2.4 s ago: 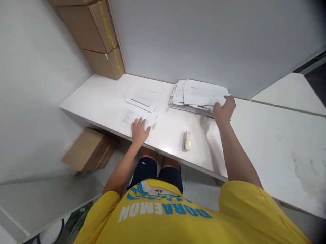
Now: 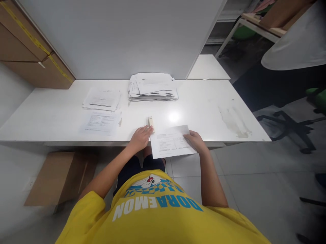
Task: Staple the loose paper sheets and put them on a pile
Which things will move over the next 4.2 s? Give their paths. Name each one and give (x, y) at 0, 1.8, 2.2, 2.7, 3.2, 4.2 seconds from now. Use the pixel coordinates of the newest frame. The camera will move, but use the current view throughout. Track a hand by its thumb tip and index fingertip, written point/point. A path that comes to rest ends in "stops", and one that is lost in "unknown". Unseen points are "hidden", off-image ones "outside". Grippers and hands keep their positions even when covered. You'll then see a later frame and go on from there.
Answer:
paper sheets with printed table: (172, 142) (157, 84) stops
paper sheets with dense text: (101, 123) (101, 123) (117, 138) (161, 151) (169, 152) (166, 145)
left hand: (146, 137)/(155, 130) (123, 132)/(120, 122) (119, 151)/(125, 140) (147, 159)/(155, 150) (148, 154)/(145, 147) (104, 125)/(96, 122)
right hand: (184, 136)/(181, 135) (175, 137)/(172, 131) (157, 152)/(155, 144) (174, 150)/(172, 148) (185, 152)/(182, 148) (182, 143)/(180, 137)

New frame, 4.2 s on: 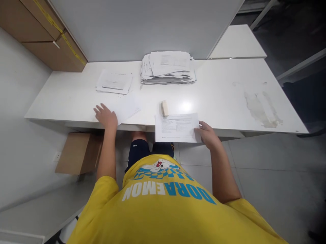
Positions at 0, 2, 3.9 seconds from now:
paper sheets with dense text: (177, 127) (167, 67) (169, 58)
left hand: (115, 107)/(107, 104) (162, 108)/(162, 104) (126, 121)/(124, 120)
right hand: (193, 129)/(192, 123) (179, 61)/(185, 47) (167, 144)/(165, 133)

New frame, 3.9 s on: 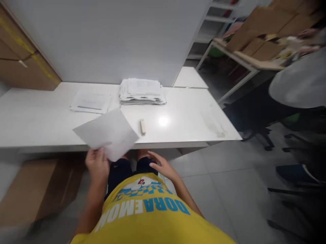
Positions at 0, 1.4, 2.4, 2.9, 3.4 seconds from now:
blank white paper sheets: (107, 133) (162, 143) (162, 83) (145, 91) (145, 91)
paper sheets with black stripe: (91, 102) (91, 102) (91, 102) (94, 107) (142, 137)
left hand: (106, 144)/(104, 144) (150, 144)/(147, 133) (106, 117)/(101, 111) (106, 118)/(109, 118) (149, 154)/(155, 152)
right hand: (149, 163)/(146, 152) (181, 146)/(181, 143) (177, 91)/(177, 86) (162, 88)/(167, 83) (158, 141)/(155, 139)

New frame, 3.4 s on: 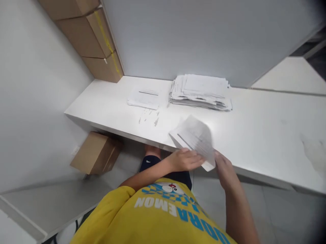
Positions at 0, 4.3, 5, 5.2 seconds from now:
paper sheets with black stripe: (194, 140) (208, 81) stops
paper sheets with black stripe: (145, 97) (206, 161) (212, 167) (214, 168)
left hand: (194, 161)/(202, 162) (191, 151)/(193, 149) (192, 136)/(196, 128) (191, 139)/(196, 129)
right hand: (212, 150)/(205, 146) (209, 164)/(209, 161) (221, 165)/(218, 164) (222, 164)/(220, 164)

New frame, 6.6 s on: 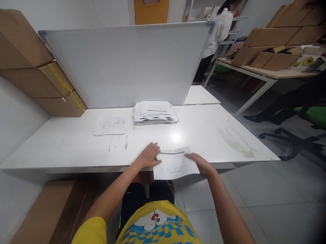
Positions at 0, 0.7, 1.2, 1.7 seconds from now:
right hand: (183, 153)/(181, 156) (182, 148)/(177, 151) stops

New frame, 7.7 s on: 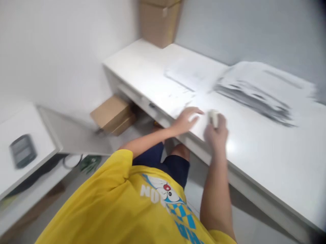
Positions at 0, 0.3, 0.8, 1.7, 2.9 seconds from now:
paper sheets with short text blocks: (190, 73) (190, 73) (194, 74) (188, 118) (201, 139)
left hand: (199, 116)/(205, 116) (202, 86)/(206, 78) (199, 88)/(197, 91) (182, 134)/(190, 134) (194, 160)/(207, 158)

